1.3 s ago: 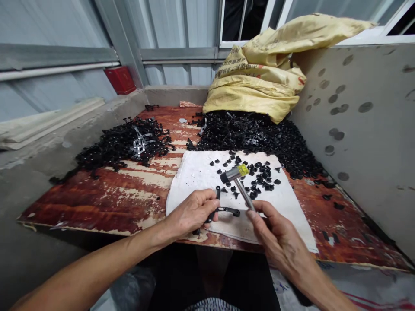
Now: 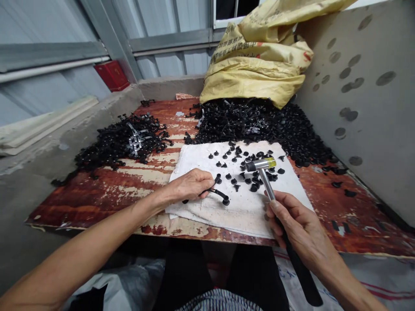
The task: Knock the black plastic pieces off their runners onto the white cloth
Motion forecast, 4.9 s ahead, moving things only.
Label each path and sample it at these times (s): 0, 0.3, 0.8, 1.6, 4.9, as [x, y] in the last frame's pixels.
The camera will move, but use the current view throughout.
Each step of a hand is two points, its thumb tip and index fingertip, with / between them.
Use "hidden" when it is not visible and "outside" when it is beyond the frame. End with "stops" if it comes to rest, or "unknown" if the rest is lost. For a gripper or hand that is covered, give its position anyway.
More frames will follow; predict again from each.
small mallet with yellow and black head: [276, 210] [276, 209] [276, 208] [268, 196] hidden
left hand: [214, 184]/[210, 192] [216, 184]/[210, 192] [216, 184]/[208, 193] [215, 184]/[206, 192] [194, 131]/[193, 126]
right hand: [268, 199]/[263, 199] [268, 199]/[264, 198] [268, 198]/[265, 198] [265, 200]/[253, 173] unknown

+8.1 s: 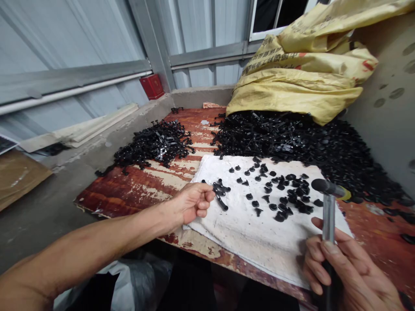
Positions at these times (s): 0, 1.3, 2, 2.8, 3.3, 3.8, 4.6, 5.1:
black plastic cross-linked runner: [218, 192] [224, 184] [217, 180] [220, 171] stops
left hand: [212, 190]/[214, 193] [223, 186]/[216, 173] [220, 180]/[214, 173] [226, 171]/[221, 170] [226, 168]/[220, 166] stops

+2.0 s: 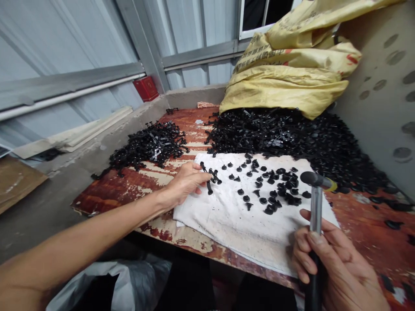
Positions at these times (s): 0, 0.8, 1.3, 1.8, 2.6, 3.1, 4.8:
small mallet with yellow and black head: [316, 232] [314, 230] [314, 230] [314, 229] [314, 229] [315, 228] [308, 230]
black plastic cross-linked runner: [210, 177] [212, 168] [211, 167] [209, 166] [211, 167] stops
left hand: [212, 177]/[206, 170] [218, 168]/[213, 167] [219, 166]/[213, 163] stops

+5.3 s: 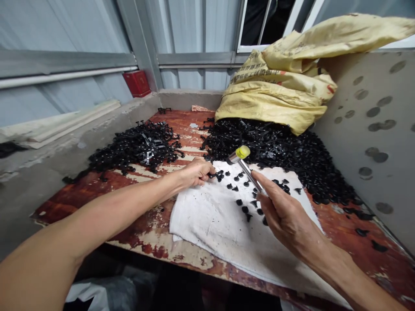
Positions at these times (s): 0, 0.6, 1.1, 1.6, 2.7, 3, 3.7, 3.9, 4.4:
small mallet with yellow and black head: [263, 194] [252, 189] [285, 200] [306, 228] [306, 230] [302, 230] [279, 209] [265, 206] [265, 210]
black plastic cross-linked runner: [210, 175] [210, 177] [212, 167] [218, 176] [218, 179] [219, 179] [219, 180] [218, 180] [214, 181]
left hand: [215, 174]/[214, 171] [215, 176]/[213, 173] [217, 164]/[215, 163] [224, 174]/[222, 173] [224, 177]/[222, 176] [226, 176]/[221, 172] [225, 178]/[220, 174] [225, 178]/[220, 174] [216, 176]/[216, 177]
right hand: [262, 198]/[250, 172] [255, 192]/[238, 171] [279, 189]/[276, 172] [299, 219]/[295, 204] [299, 223]/[296, 204] [295, 222]/[287, 204] [273, 209]/[258, 180] [270, 212]/[252, 183] [272, 216]/[252, 190]

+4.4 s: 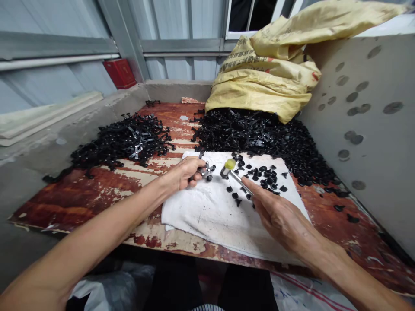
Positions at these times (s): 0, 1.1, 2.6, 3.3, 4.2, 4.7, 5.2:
small mallet with yellow and black head: [254, 194] [259, 208] [287, 224] [287, 221] [282, 217] [266, 193] [266, 196]
black plastic cross-linked runner: [204, 170] [233, 213] [216, 178] stops
left hand: [207, 166]/[206, 166] [228, 194]/[223, 201] [222, 171]/[221, 172] [223, 174]/[222, 175] [223, 176]/[221, 174] [224, 177]/[221, 174] [222, 172]/[220, 174]
right hand: [259, 199]/[241, 177] [248, 196]/[248, 206] [280, 213]/[274, 215] [280, 211]/[272, 211] [273, 211]/[264, 207] [271, 201]/[254, 176] [269, 200]/[254, 177]

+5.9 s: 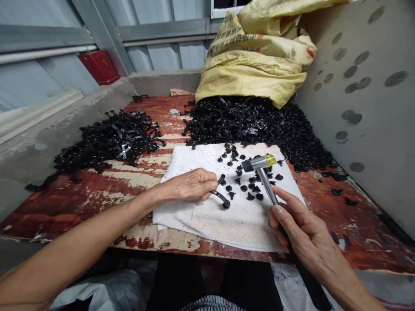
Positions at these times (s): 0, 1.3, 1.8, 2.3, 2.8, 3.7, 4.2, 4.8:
small mallet with yellow and black head: [278, 210] [276, 210] [272, 203] [265, 200] [259, 198] [311, 208] stops
black plastic cross-linked runner: hidden hidden hidden hidden hidden hidden [223, 124] [206, 107]
left hand: [220, 187]/[206, 197] [221, 188]/[207, 197] [219, 188]/[209, 194] [218, 189]/[207, 195] [221, 189]/[208, 197] [218, 143]/[221, 145] [222, 129]/[226, 129] [203, 99]/[201, 99]
right hand: [274, 204]/[265, 188] [275, 205]/[264, 187] [270, 210]/[261, 176] unknown

